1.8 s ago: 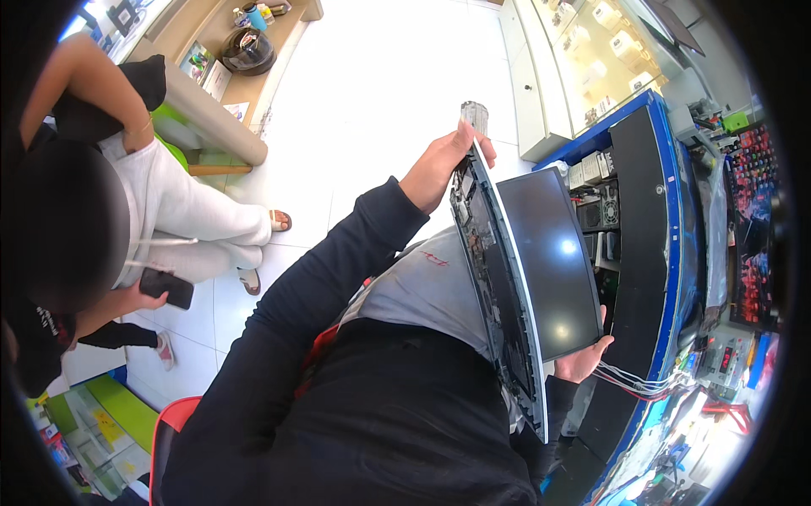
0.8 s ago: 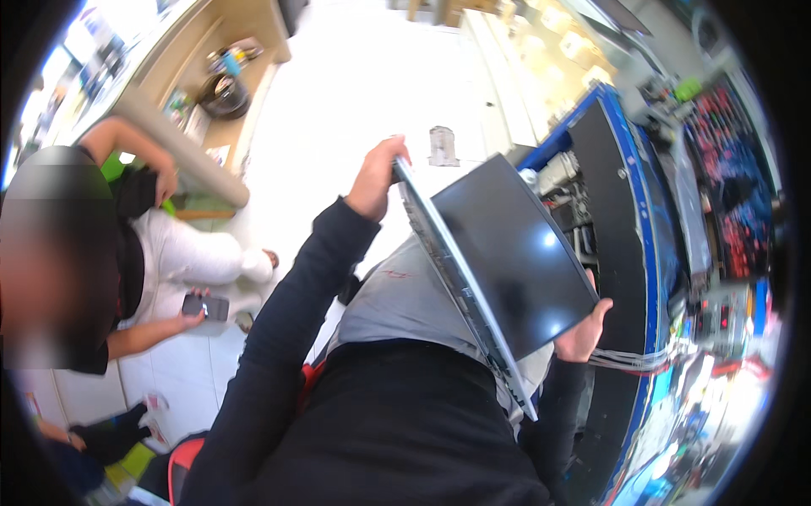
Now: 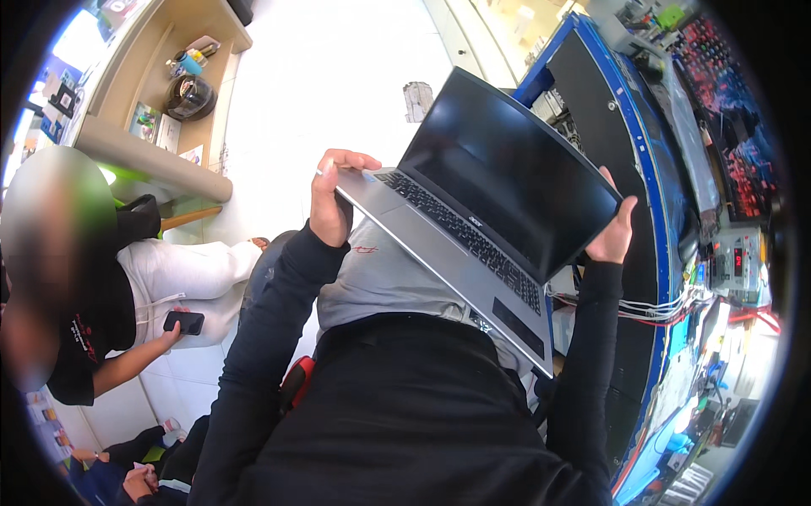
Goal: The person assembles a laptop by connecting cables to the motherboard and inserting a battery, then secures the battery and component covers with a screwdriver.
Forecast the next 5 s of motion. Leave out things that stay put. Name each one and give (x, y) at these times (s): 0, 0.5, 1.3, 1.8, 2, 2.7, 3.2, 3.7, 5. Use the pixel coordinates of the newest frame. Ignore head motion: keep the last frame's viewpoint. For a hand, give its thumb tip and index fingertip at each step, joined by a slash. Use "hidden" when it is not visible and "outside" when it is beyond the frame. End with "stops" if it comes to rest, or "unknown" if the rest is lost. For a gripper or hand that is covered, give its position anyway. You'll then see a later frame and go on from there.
silver laptop: (484, 218) (488, 216) (491, 212) (466, 209) (463, 209) (481, 208) (482, 209) (469, 208) (493, 204)
left hand: (327, 165)/(361, 164) (338, 165)/(369, 166) (324, 119)/(359, 138) (310, 147)/(354, 156) (316, 147)/(358, 156) (329, 145)/(362, 156) (332, 148)/(364, 156) (279, 165)/(325, 165) (383, 95)/(410, 131)

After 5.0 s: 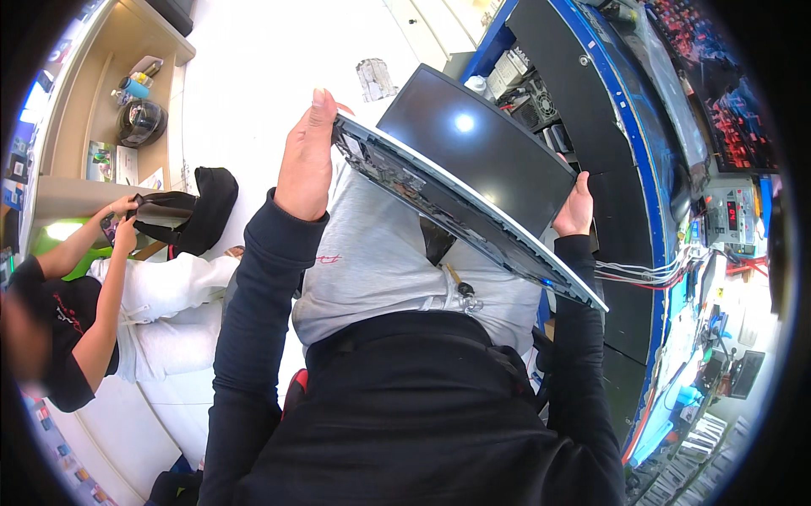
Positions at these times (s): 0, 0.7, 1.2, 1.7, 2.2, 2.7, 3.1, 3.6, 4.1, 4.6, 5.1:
silver laptop: (463, 183) (459, 189) (456, 194) (448, 195) (461, 188) (463, 188) (453, 190) (459, 189) (466, 185) stops
left hand: (311, 91)/(354, 122) (279, 128)/(332, 146) (289, 127)/(339, 144) (298, 124)/(347, 146) (301, 121)/(352, 145) (301, 125)/(349, 145) (287, 134)/(337, 149) (280, 134)/(333, 147) (303, 124)/(355, 142) (291, 121)/(365, 120) (315, 120)/(365, 118)

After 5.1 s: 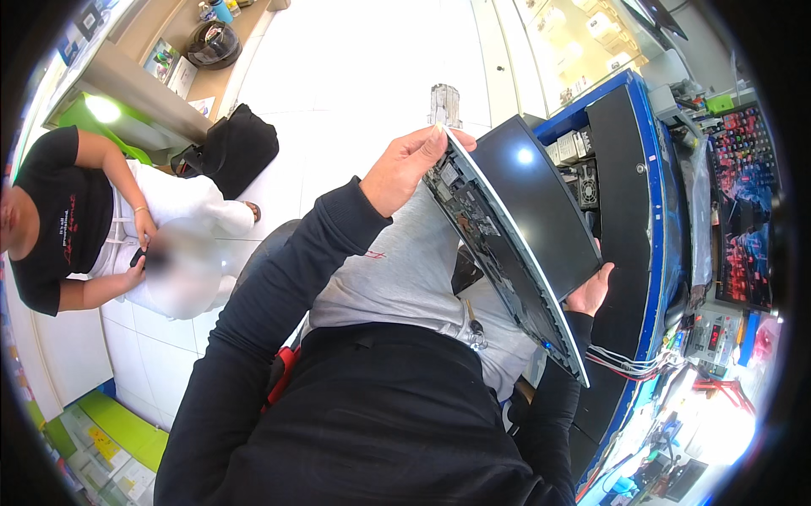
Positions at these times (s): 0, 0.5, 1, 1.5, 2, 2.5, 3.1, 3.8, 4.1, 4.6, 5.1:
silver laptop: (514, 238) (513, 235) (506, 241) (515, 233) (528, 234) (511, 230) (516, 255) (523, 245) (528, 243) (534, 231) (538, 231)
left hand: (442, 131)/(472, 148) (414, 125)/(465, 154) (395, 127)/(441, 156) (442, 121)/(477, 125) (441, 123)/(475, 127) (434, 119)/(469, 124) (347, 131)/(409, 171) (480, 107)/(484, 132) (500, 107)/(505, 137) (515, 103)/(518, 134) (523, 106)/(519, 133)

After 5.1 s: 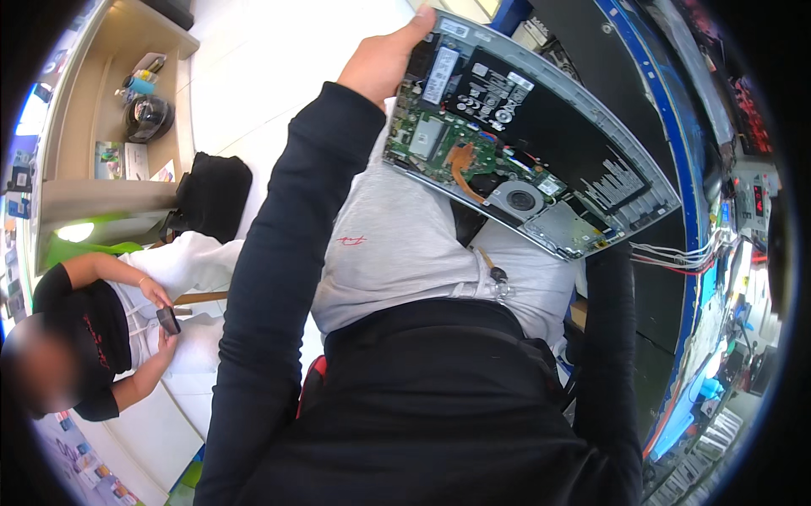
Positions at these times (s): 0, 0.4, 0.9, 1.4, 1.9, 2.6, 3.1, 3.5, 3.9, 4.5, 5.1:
silver laptop: (522, 139) (517, 138) (520, 137) (520, 138) (515, 193) (515, 188) (517, 175) (526, 169) (520, 169) (509, 164) (508, 165)
left hand: (419, 12)/(439, 42) (440, 14)/(443, 51) (431, 13)/(444, 47) (412, 16)/(433, 42) (266, 179)/(353, 187) (296, 152)/(355, 167) (313, 79)/(357, 114) (325, 47)/(367, 86) (319, 60)/(364, 82) (329, 81)/(371, 80) (332, 86)/(364, 94)
right hand: (631, 172)/(603, 160) (629, 171)/(600, 161) (629, 170)/(600, 160) (623, 165)/(596, 157) (649, 154)/(612, 136) (617, 142)/(598, 143) (595, 149)/(578, 155) (580, 245)/(582, 231) (553, 270)/(562, 257) (550, 263)/(560, 253) (554, 263)/(565, 250)

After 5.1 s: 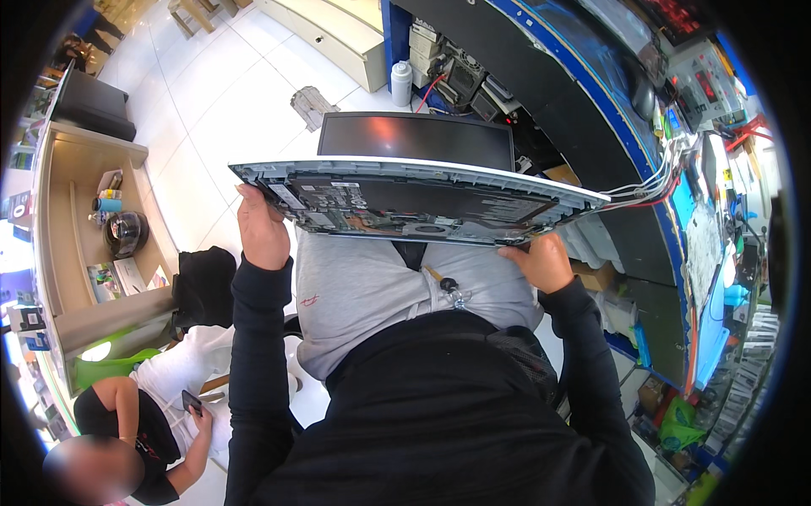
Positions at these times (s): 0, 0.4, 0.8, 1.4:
silver laptop: (416, 187) (435, 210) (480, 235) (490, 229)
left hand: (241, 188)/(273, 179) (260, 219)/(299, 199) (318, 193)/(358, 193) (364, 176)/(403, 184)
right hand: (507, 253)/(515, 236) (531, 269)/(536, 246) (541, 304)/(548, 283) (542, 306)/(552, 285)

